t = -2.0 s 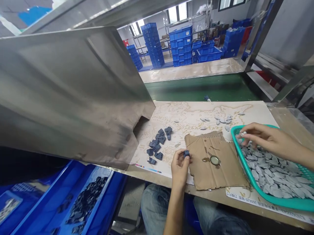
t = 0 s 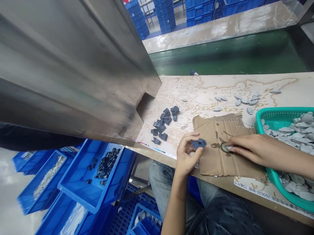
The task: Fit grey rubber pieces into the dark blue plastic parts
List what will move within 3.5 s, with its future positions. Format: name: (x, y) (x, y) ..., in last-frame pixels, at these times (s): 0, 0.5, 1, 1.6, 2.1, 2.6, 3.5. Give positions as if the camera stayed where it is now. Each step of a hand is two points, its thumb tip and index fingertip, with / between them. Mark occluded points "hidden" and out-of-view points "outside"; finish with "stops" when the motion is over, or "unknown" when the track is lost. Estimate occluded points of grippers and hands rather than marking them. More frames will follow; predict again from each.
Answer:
dark blue plastic part: (198, 144) (213, 153) (217, 155) (216, 152) (248, 38) (253, 47) (253, 47)
grey rubber piece: (229, 148) (232, 146) (229, 155) (231, 152) (257, 37) (263, 47) (263, 47)
dark blue plastic part: (156, 140) (156, 140) (156, 140) (156, 140) (155, 139) (153, 141) (193, 135)
left hand: (203, 145)/(198, 140) (215, 156)/(216, 148) (219, 156)/(222, 150) (221, 150)/(214, 136) (162, 143)/(159, 138) (155, 139)/(152, 135) (197, 135)/(192, 130)
right hand: (228, 150)/(227, 152) (233, 146)/(226, 145) (232, 156)/(226, 157) (226, 154)/(223, 151) (250, 66)/(254, 70) unknown

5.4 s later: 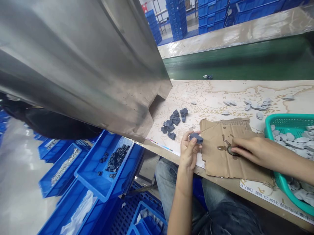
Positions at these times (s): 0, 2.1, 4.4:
dark blue plastic part: (196, 138) (244, 157) (214, 78)
grey rubber piece: (233, 149) (260, 156) (219, 78)
left hand: (197, 137)/(193, 132) (253, 159)/(231, 152) (171, 144)/(171, 135)
right hand: (231, 149)/(238, 153) (256, 164)/(251, 168) (291, 138)/(295, 141)

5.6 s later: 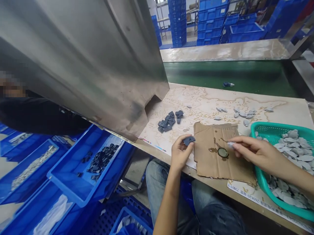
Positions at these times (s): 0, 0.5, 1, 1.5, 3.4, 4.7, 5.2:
dark blue plastic part: (189, 140) (190, 145) (207, 152) (210, 153) (259, 89) (215, 85) (215, 85)
grey rubber piece: (232, 144) (227, 146) (223, 147) (222, 148) (264, 90) (219, 86) (219, 86)
dark blue plastic part: hidden hidden hidden hidden (164, 125) (186, 141) (187, 144)
grey rubber piece: hidden hidden hidden hidden hidden (232, 138) (224, 148)
left hand: (195, 142)/(191, 137) (197, 147)/(193, 143) (209, 156)/(207, 149) (212, 160)/(210, 153) (169, 129)/(170, 126) (191, 141)/(187, 137) (192, 146)/(188, 142)

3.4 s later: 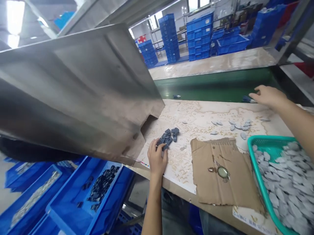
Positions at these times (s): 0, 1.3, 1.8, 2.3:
dark blue plastic part: (247, 99) (197, 110) stops
grey rubber piece: (253, 101) (200, 110) stops
dark blue plastic part: (159, 145) (181, 163) (181, 167) (181, 167)
grey rubber piece: hidden (226, 158) (221, 168) hidden
left hand: (164, 148)/(165, 145) (184, 165)/(182, 157) (185, 171)/(183, 163) (187, 171)/(183, 165)
right hand: (247, 94)/(252, 91) (224, 160)/(219, 155) (216, 168)/(219, 169) unknown

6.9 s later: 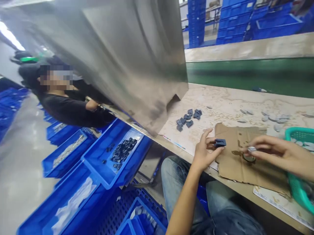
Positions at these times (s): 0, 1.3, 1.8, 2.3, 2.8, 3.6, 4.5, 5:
dark blue plastic part: (220, 142) (213, 140) (206, 141) (207, 140) (227, 154) (242, 160) (258, 130) (289, 86)
grey rubber piece: hidden (260, 143) (255, 153) (254, 155) (260, 151) (262, 163) (272, 129) (298, 83)
left hand: (222, 146)/(214, 133) (218, 140)/(208, 138) (211, 141)/(203, 138) (211, 140)/(203, 137) (231, 154)/(221, 150) (251, 161)/(236, 156) (197, 123)/(196, 119) (198, 123)/(200, 119)

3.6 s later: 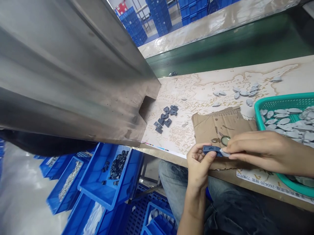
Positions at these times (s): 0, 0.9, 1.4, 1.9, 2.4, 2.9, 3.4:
dark blue plastic part: (211, 151) (213, 117) (246, 53) (240, 59) stops
grey rubber piece: (225, 152) (221, 115) (253, 48) (247, 57) stops
dark blue plastic part: hidden hidden hidden (172, 121) (189, 135) (189, 138) (191, 139)
grey rubber piece: hidden hidden hidden hidden (286, 112) (235, 122) (227, 140)
left hand: (218, 150)/(211, 145) (173, 120)/(171, 115) (174, 119)/(175, 114) (174, 122)/(176, 117) (187, 133)/(186, 129) (196, 137)/(191, 133) (196, 139)/(192, 134)
right hand: (233, 154)/(226, 156) (227, 112)/(229, 113) (259, 51)/(261, 52) unknown

